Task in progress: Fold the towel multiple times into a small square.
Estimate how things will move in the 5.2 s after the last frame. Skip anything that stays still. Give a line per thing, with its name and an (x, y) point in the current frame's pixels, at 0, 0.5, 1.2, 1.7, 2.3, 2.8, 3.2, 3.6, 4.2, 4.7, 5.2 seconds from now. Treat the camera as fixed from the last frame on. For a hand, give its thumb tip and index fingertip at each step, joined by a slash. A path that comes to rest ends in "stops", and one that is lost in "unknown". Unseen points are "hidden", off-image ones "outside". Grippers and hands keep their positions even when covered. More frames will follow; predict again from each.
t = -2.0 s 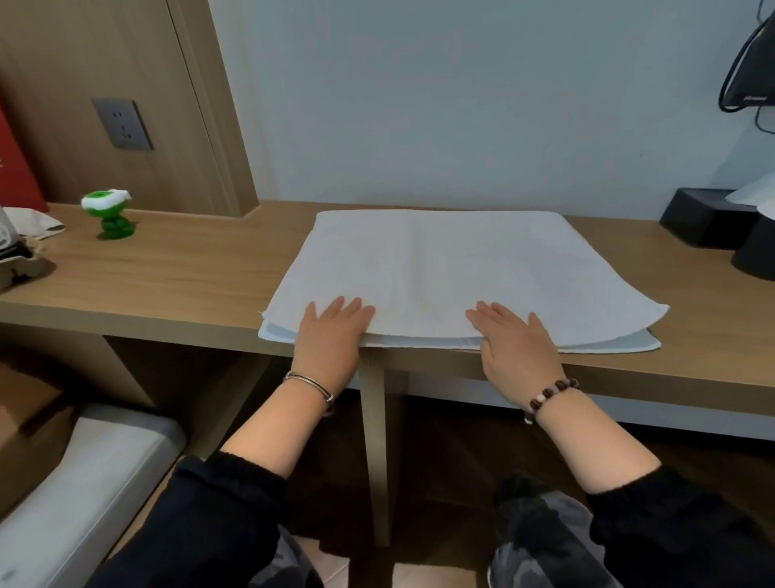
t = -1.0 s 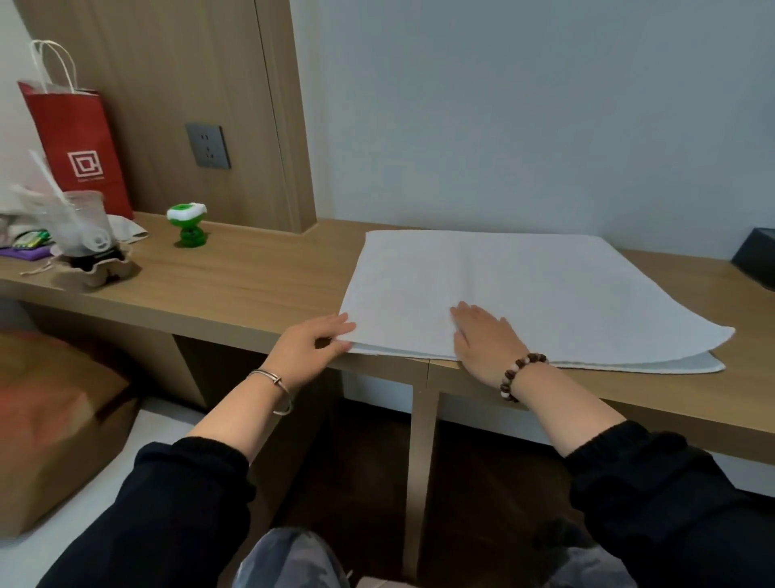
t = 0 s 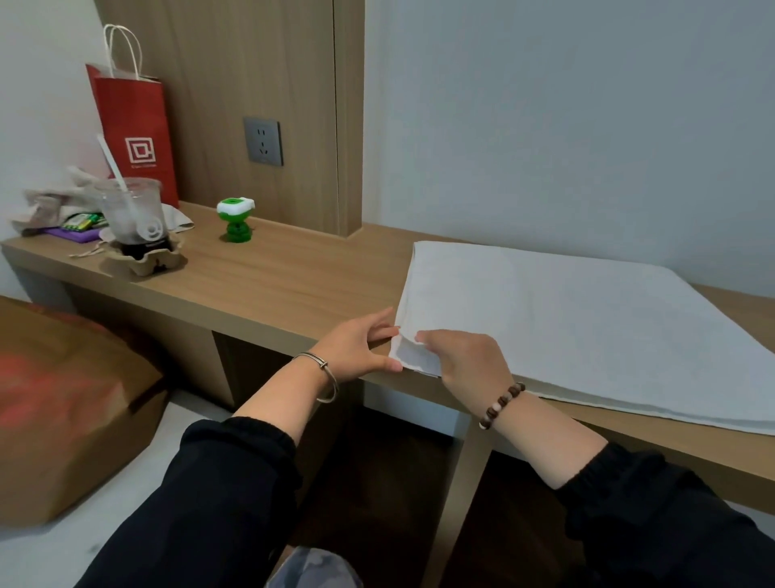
left hand: (400, 371)/(393, 305) (391, 368)/(399, 337) (411, 291)/(406, 295) (425, 302)/(428, 291) (509, 346)/(506, 323) (519, 348)/(514, 322) (585, 393)/(582, 369) (596, 392)/(584, 394) (547, 401)/(574, 400) (568, 387)/(577, 390) (578, 389)/(576, 391)
right hand: (427, 353)/(414, 333) (411, 364)/(399, 347) (491, 337)/(490, 314) (488, 338)/(495, 313) (590, 354)/(593, 331) (691, 389)/(711, 368) (679, 394)/(650, 370) (660, 400)/(652, 392) (661, 404)/(660, 413) (685, 405)/(672, 406) (675, 405)/(665, 412)

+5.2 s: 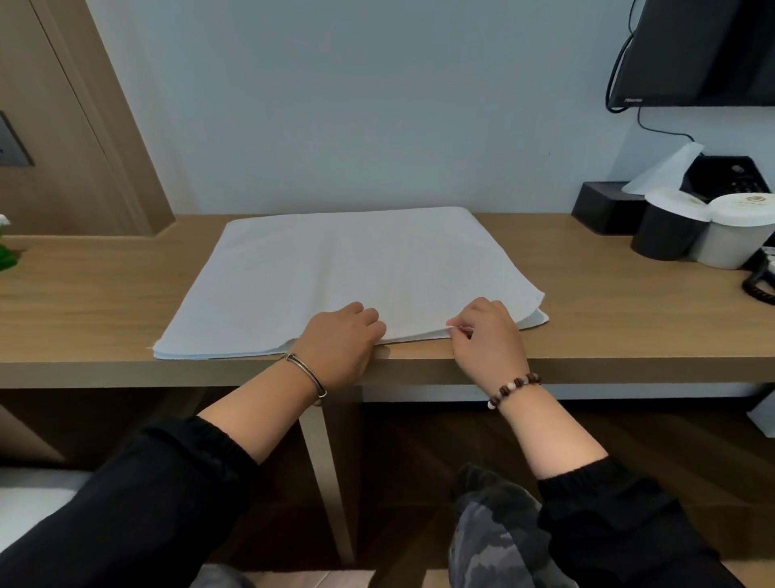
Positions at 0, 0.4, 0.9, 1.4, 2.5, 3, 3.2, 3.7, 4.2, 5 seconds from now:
white towel: (351, 276) (351, 277) (354, 274) (354, 273) (356, 279) (356, 279) (359, 280) (366, 280) (379, 294) (389, 302)
left hand: (370, 332)/(372, 334) (374, 326)/(361, 340) (340, 335)/(328, 322) (250, 340)/(261, 339) (295, 289)/(288, 268) (297, 289)/(290, 267) (292, 290)/(284, 273) (326, 298)/(309, 278) (362, 322)/(344, 327) (259, 292)/(254, 272)
right hand: (452, 321)/(447, 329) (513, 307)/(513, 329) (396, 294)/(404, 274) (398, 295)/(408, 273) (395, 264)/(399, 249) (364, 295)/(372, 272) (454, 287)/(464, 269) (368, 300)/(380, 281) (429, 289)/(439, 262) (395, 292)/(409, 271)

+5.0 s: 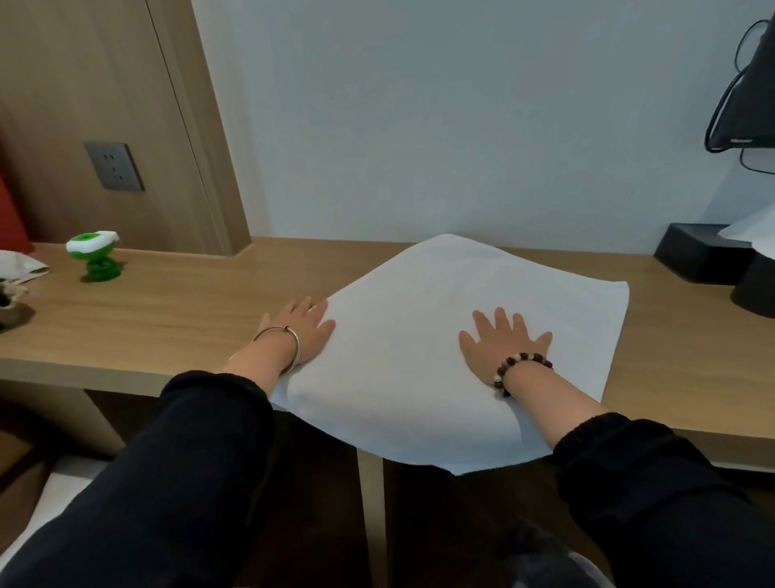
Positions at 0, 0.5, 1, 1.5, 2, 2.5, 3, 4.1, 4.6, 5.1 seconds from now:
white towel: (454, 339) (454, 343) (443, 342) (439, 346) (476, 358) (443, 357) (443, 354) (434, 367) (435, 359) (440, 327)
left hand: (328, 319)/(323, 298) (261, 341)/(269, 348) (232, 343)/(226, 351) (233, 373)/(216, 381) (375, 326)/(380, 304) (344, 321)/(332, 315) (367, 287)/(359, 270) (348, 268)/(332, 259) (335, 266)/(334, 265) (336, 198)/(334, 193)
right hand: (464, 331)/(477, 309) (344, 348)/(348, 322) (347, 346)/(353, 320) (359, 350)/(362, 326) (413, 328)/(410, 330) (402, 332)/(396, 307) (414, 300)/(416, 281) (491, 271)/(497, 264) (495, 271)/(525, 268) (538, 190)/(537, 185)

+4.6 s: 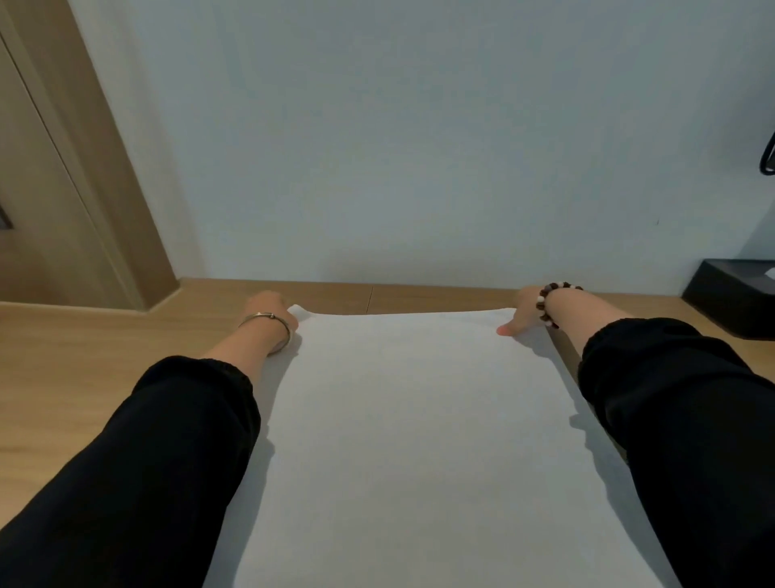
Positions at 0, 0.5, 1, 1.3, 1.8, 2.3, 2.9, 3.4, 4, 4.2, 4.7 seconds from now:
white towel: (418, 446) (424, 416) (439, 459) (433, 454) (432, 456) (430, 464) (428, 464) (431, 450) stops
left hand: (283, 323)/(281, 320) (275, 238)/(272, 232) (273, 408)/(261, 407) (347, 405)/(349, 371) (348, 401)/(349, 363) (309, 427)/(302, 437) (333, 411)/(319, 415) (400, 408)/(397, 408) (398, 402)/(401, 390) (398, 402)/(401, 390) (395, 407)/(400, 397)
right hand: (492, 326)/(528, 319) (548, 225)/(546, 218) (589, 385)/(572, 382) (522, 387)/(516, 376) (541, 397)/(537, 406) (542, 394)/(534, 401) (548, 404)/(535, 403) (585, 398)/(577, 404) (606, 410)/(598, 418) (588, 396)/(630, 433) (463, 351)/(485, 323)

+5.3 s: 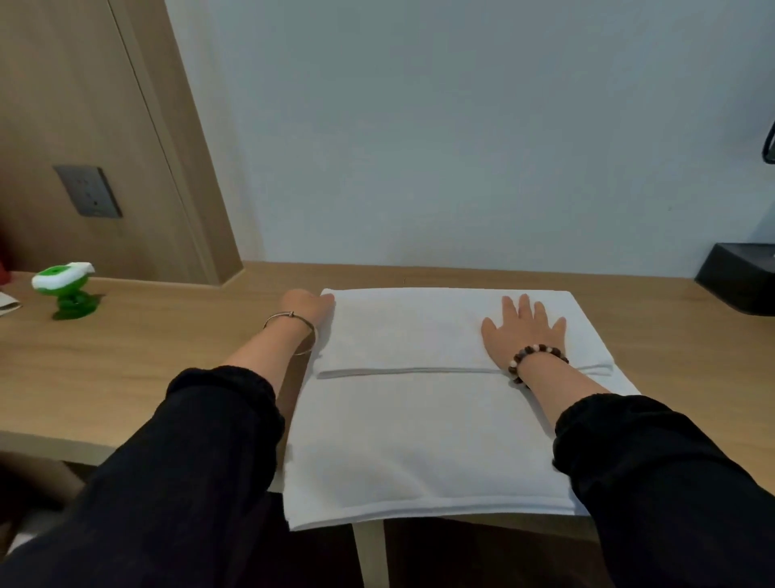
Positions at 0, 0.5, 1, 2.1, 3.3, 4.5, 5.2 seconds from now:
left hand: (325, 297)/(322, 315) (334, 289)/(330, 297) (330, 292)/(327, 294) (341, 308)/(352, 273) (433, 326)/(422, 296) (463, 364)/(466, 328) (461, 354)/(462, 356)
right hand: (490, 318)/(506, 294) (493, 318)/(507, 294) (495, 319)/(509, 296) (495, 319)/(508, 296) (497, 312)/(508, 292) (538, 338)/(523, 343) (534, 360)/(524, 367)

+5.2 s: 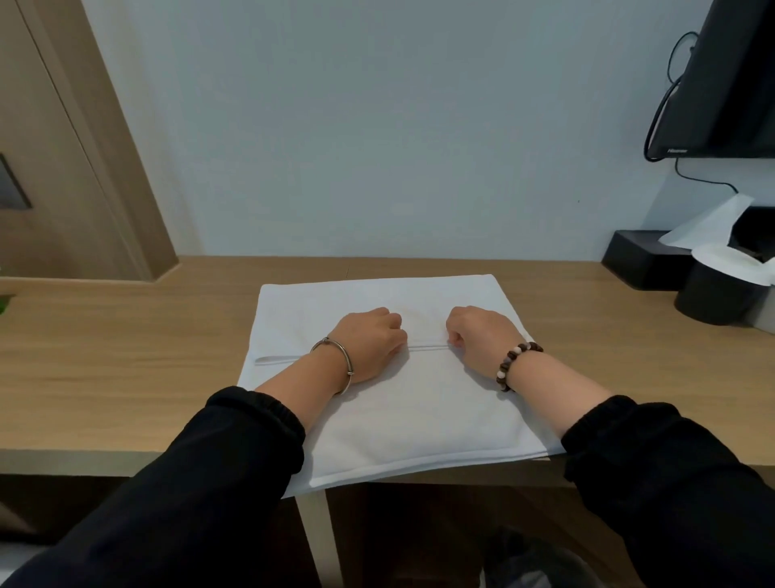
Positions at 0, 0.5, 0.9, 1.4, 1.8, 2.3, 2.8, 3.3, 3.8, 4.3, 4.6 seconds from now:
left hand: (396, 335)/(399, 337) (392, 335)/(399, 333) (397, 335)/(395, 340) (421, 336)/(417, 324) (424, 339)/(426, 312) (425, 339)/(426, 311) (425, 338)/(426, 311) (425, 337)/(425, 311) (424, 338)/(426, 311) (404, 339)/(414, 326) (367, 338)/(367, 339)
right hand: (462, 336)/(453, 343) (463, 335)/(453, 341) (468, 329)/(455, 333) (472, 341)/(458, 348) (520, 317)/(516, 319) (515, 322)/(532, 338) (517, 333)/(531, 348) (504, 333)/(528, 346) (517, 339)/(523, 339) (515, 337)/(524, 344) (523, 341)/(528, 346)

